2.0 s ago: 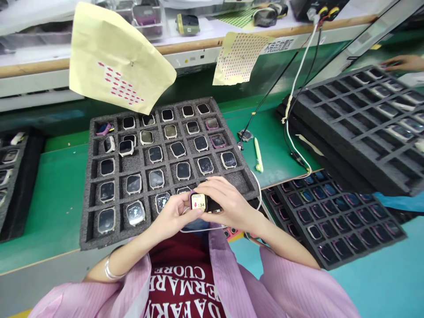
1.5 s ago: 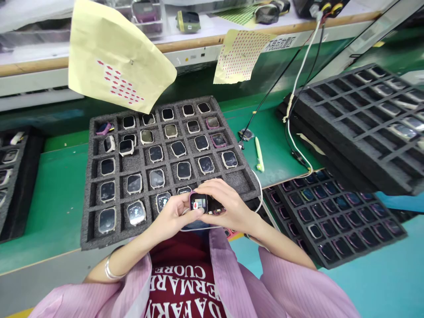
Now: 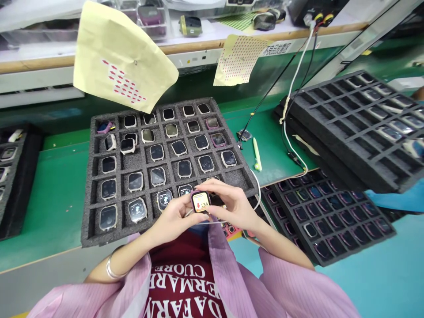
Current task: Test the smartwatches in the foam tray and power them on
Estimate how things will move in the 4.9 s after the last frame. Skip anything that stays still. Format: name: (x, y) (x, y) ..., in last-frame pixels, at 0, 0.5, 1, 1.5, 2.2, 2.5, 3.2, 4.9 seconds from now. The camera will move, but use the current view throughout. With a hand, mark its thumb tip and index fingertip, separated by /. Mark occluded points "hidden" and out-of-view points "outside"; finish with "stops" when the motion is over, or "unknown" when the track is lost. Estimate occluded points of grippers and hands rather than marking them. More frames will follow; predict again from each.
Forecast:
purple smartwatch: (201, 201) (201, 202) (200, 199) (199, 199) (199, 200) (201, 202) (194, 206) (206, 209)
left hand: (209, 216)/(209, 202) (209, 217)/(209, 200) (211, 216)/(207, 207) (211, 218)/(206, 209) (210, 217)/(202, 212) (210, 217)/(201, 215) (209, 217)/(204, 219) (212, 217)/(209, 218)
right hand: (205, 208)/(196, 189) (204, 210)/(196, 186) (202, 209)/(197, 186) (202, 207)/(196, 185) (201, 208)/(197, 187) (198, 204)/(197, 189) (200, 208)/(201, 212) (280, 120)/(276, 114)

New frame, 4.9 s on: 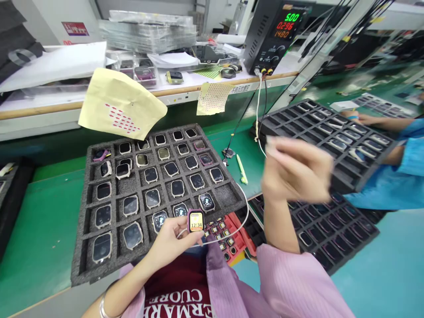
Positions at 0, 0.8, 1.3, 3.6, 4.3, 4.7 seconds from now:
purple smartwatch: (196, 221) (210, 214) (218, 200) hidden hidden hidden
left hand: (204, 231)/(202, 232) (207, 234)/(207, 222) (203, 228)/(211, 211) unknown
right hand: (246, 142)/(242, 137) (205, 229)/(200, 200) (215, 242)/(204, 211) outside outside outside

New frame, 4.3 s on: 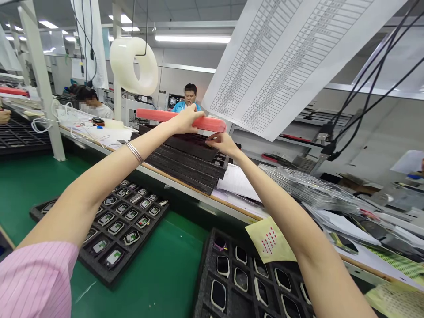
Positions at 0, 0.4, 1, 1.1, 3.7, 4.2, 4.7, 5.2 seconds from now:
red foam tray: (181, 119) (183, 117) (188, 122) (188, 122) (187, 123) (184, 131) stops
silver smartwatch: outside outside outside outside outside outside outside (204, 313)
left hand: (195, 130)/(205, 118) (193, 127)/(203, 116) (199, 129)/(206, 119) (198, 129)/(205, 118) (190, 136)/(197, 127) (192, 139)/(199, 130) unknown

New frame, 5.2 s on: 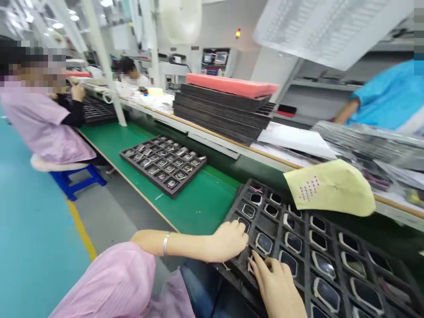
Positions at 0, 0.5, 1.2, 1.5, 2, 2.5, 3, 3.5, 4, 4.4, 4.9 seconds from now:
silver smartwatch: (242, 226) (229, 251) (247, 243) (247, 250) (255, 252) (252, 247) (252, 254) (254, 251) (250, 253) (253, 254) (254, 250)
silver smartwatch: (255, 263) (258, 280) (283, 268) (288, 270) (294, 279) (280, 265) (285, 269) (288, 270) (287, 274) (290, 274) (287, 271)
left hand: (245, 244)/(240, 238) (244, 254)/(235, 246) (259, 257)/(258, 243) (257, 260)/(259, 244) (263, 264)/(264, 244) (261, 262)/(263, 243) (260, 263)/(264, 250) (265, 266)/(261, 239) (258, 261)/(262, 249) (261, 264)/(264, 250) (265, 268)/(259, 240)
right hand: (254, 263)/(252, 251) (253, 274)/(256, 266) (287, 271)/(276, 251) (295, 275)/(278, 253) (299, 285)/(283, 263) (283, 270)/(273, 252) (288, 275)/(280, 255) (294, 274)/(280, 252) (292, 280)/(281, 258) (293, 282)/(285, 259) (294, 277)/(282, 254)

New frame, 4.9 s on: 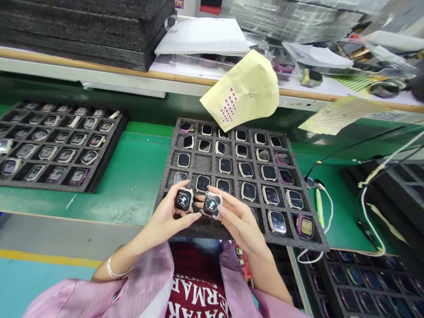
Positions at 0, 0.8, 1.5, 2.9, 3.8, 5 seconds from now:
silver smartwatch: (184, 200) (188, 204) (176, 197) (191, 213) (193, 213) (191, 217)
silver smartwatch: (212, 204) (214, 205) (197, 211) (202, 208) stops
left hand: (196, 209)/(191, 182) (188, 205)/(194, 188) (181, 201)/(181, 183) (198, 216)/(204, 199) (202, 218)/(205, 197) (199, 220)/(204, 213)
right hand: (217, 206)/(210, 186) (215, 204)/(210, 185) (199, 224)/(193, 196) (231, 223)/(226, 207) (233, 221)/(224, 201) (229, 225)/(222, 204)

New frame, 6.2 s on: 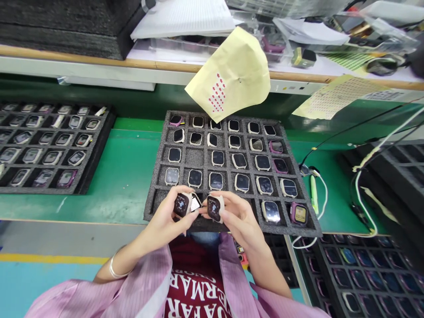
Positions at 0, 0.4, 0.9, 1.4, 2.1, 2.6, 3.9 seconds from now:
silver smartwatch: (182, 204) (183, 201) (184, 202) (183, 204) (161, 197) (176, 205) (178, 210)
silver smartwatch: (215, 208) (217, 200) (220, 203) (218, 206) (220, 205) (214, 211) (212, 212)
left hand: (193, 211)/(192, 191) (181, 203)/(189, 187) (183, 206)/(190, 187) (189, 204)/(191, 191) (171, 207)/(168, 180) (187, 209)/(187, 194) (189, 214)/(192, 193)
right hand: (218, 209)/(212, 192) (222, 198)/(214, 184) (221, 201)/(214, 181) (221, 202)/(213, 182) (226, 201)/(214, 184) (219, 214)/(212, 197) (215, 219)/(210, 199)

